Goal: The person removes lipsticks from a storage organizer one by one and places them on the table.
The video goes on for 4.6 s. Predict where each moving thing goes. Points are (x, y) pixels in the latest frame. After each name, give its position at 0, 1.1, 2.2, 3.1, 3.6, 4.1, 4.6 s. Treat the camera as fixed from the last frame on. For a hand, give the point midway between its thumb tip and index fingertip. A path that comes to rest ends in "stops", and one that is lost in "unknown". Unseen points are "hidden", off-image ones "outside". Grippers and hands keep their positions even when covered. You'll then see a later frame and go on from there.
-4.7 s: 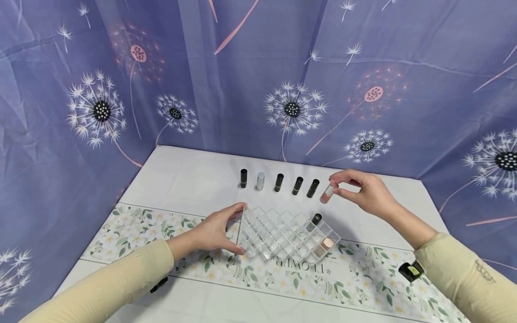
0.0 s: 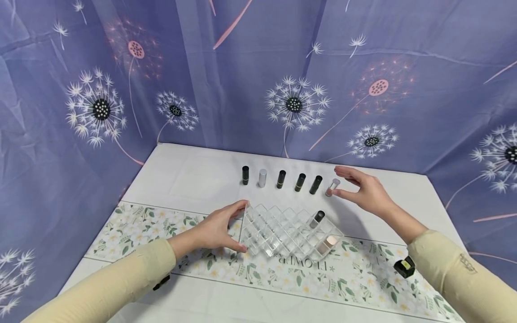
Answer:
black lipstick with gold band: (317, 220) (317, 220) (317, 220) (317, 219) (318, 216) (320, 212) (324, 207)
right hand: (337, 180) (326, 199) (323, 213) (322, 214) (322, 211) (326, 206) (331, 199)

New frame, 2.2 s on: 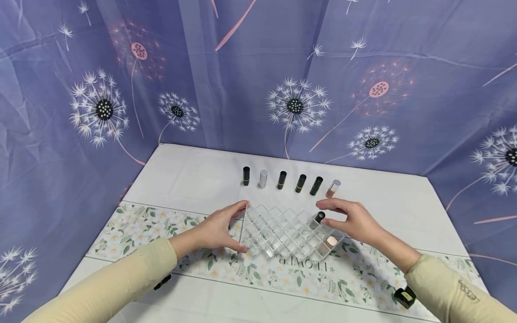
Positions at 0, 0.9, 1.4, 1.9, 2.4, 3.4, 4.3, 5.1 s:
black lipstick with gold band: (317, 220) (318, 219) (318, 217) (321, 213) (324, 208) (337, 193) (350, 188) (352, 186)
right hand: (323, 214) (322, 215) (323, 212) (326, 207) (331, 200) (345, 185) (356, 181) (359, 178)

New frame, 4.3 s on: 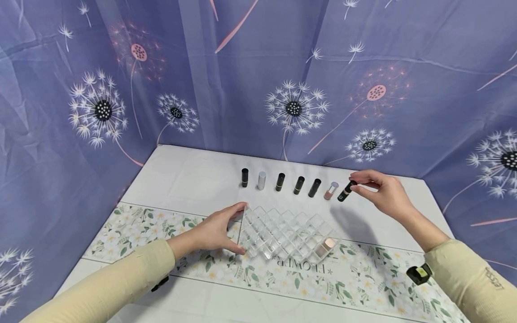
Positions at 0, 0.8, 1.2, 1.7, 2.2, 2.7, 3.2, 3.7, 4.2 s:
right hand: (354, 183) (357, 181) (356, 182) (354, 184) (353, 186) (352, 186) (360, 184) (357, 189) (347, 199)

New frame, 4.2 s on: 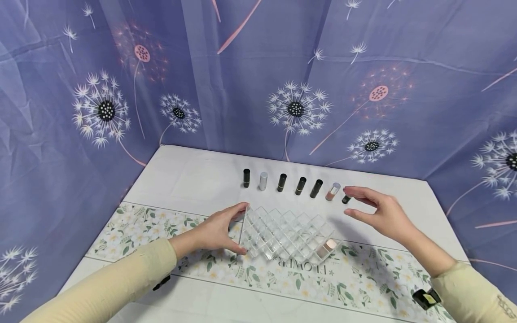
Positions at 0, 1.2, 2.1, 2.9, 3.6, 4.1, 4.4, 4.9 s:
rose gold square lipstick: (326, 249) (326, 249) (326, 249) (326, 249) (327, 246) (333, 239) (338, 232) (343, 220)
right hand: (348, 200) (336, 232) (332, 243) (331, 244) (334, 240) (340, 234) (346, 227) (352, 217)

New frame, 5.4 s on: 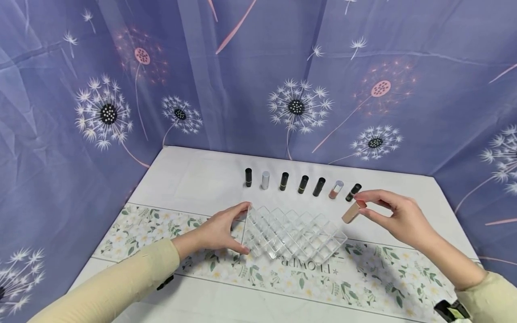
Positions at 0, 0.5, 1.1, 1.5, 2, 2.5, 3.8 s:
rose gold square lipstick: (353, 211) (364, 204) (377, 197) (380, 194) (380, 194) (376, 195) (372, 197)
right hand: (362, 207) (374, 199) (386, 191) (387, 187) (386, 186) (382, 187) (379, 189)

